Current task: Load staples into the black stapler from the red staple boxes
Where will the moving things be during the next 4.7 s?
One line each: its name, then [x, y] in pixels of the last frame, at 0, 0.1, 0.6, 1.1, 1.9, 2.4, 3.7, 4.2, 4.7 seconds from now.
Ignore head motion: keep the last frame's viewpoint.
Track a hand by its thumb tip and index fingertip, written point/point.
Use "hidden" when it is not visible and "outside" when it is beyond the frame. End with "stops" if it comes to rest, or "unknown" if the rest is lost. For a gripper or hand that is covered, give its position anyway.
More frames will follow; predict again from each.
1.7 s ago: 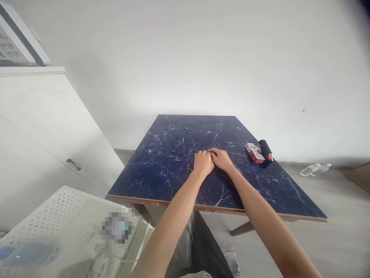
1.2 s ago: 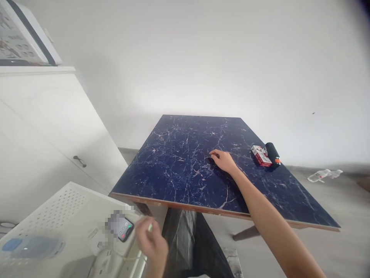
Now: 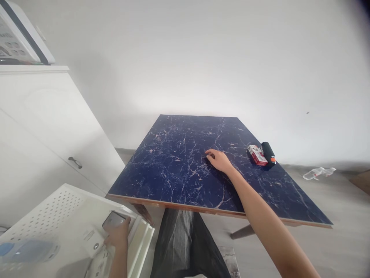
black smartphone: [115, 223] [115, 223] [89, 208] [95, 189] [84, 208] [115, 228] [120, 227] stops
right hand: [209, 156]/[205, 154] [209, 156]/[205, 154] [209, 157]/[205, 154] [209, 157]/[205, 154] [208, 157]/[205, 155] [209, 157]/[205, 155] [264, 148]/[265, 142] [255, 156]/[272, 147] [207, 160]/[201, 151]

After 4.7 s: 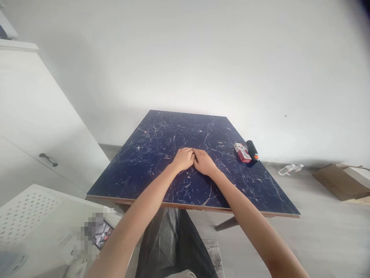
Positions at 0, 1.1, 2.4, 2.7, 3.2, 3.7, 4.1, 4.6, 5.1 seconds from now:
black stapler: [252, 151] [252, 151] [144, 142] stops
red and white staple box: [239, 148] [239, 148] hidden [140, 142] stops
left hand: [194, 154]/[196, 152] [196, 158]/[196, 154] [138, 140]/[141, 141] [136, 142]/[138, 141] [144, 153]/[140, 141] [146, 153]/[140, 139] [140, 155]/[134, 146] [132, 159]/[128, 153] [150, 161]/[151, 161]
right hand: [196, 158]/[190, 149] [204, 155]/[202, 148] [143, 150]/[144, 146] [157, 152]/[155, 145] [155, 147]/[153, 137] [153, 145]/[146, 137] [159, 144]/[155, 138] [159, 147]/[154, 143] [163, 146]/[159, 141]

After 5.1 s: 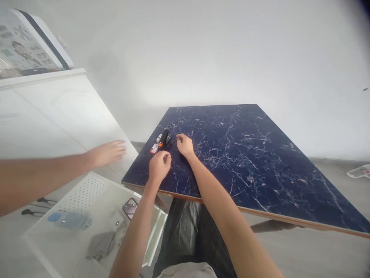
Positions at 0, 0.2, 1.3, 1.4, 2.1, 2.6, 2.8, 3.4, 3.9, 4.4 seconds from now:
left hand: [168, 155]/[169, 155] [176, 141]/[174, 134] [204, 147]/[205, 137] [204, 147]/[205, 137] [206, 143]/[206, 135] [205, 144]/[207, 136] [206, 144]/[207, 136] [205, 144]/[209, 138] [204, 145]/[210, 140] [202, 140]/[204, 132]
right hand: [180, 141]/[176, 137] [191, 140]/[186, 137] [208, 146]/[206, 143] [207, 146]/[205, 143] [207, 144]/[208, 144] [207, 145]/[208, 144] [207, 145]/[208, 144] [206, 146]/[208, 145] [206, 146]/[208, 145] [206, 141]/[204, 141]

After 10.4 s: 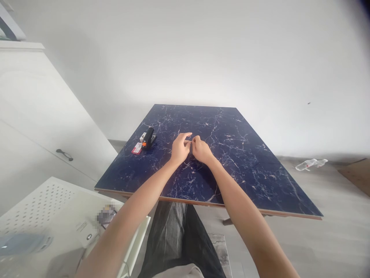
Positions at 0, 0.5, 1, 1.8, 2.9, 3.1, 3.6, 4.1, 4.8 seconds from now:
left hand: [188, 143]/[192, 134] [187, 140]/[191, 134] [186, 148]/[195, 143] [184, 148]/[195, 141] [184, 146]/[190, 136] [183, 146]/[188, 135] [183, 145]/[185, 134] [183, 145]/[185, 134] [188, 132]/[186, 143]
right hand: [193, 142]/[192, 142] [196, 140]/[195, 142] [192, 149]/[191, 146] [192, 149]/[190, 145] [191, 150]/[190, 147] [191, 150]/[190, 147] [191, 149]/[190, 147] [191, 149]/[190, 147] [189, 139]/[186, 137]

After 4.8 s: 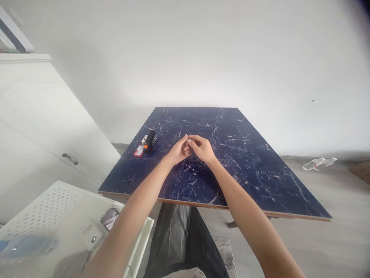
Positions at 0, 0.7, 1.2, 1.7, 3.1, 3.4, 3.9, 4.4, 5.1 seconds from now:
right hand: [190, 140]/[187, 139] [190, 140]/[187, 144] [190, 141]/[188, 146] stops

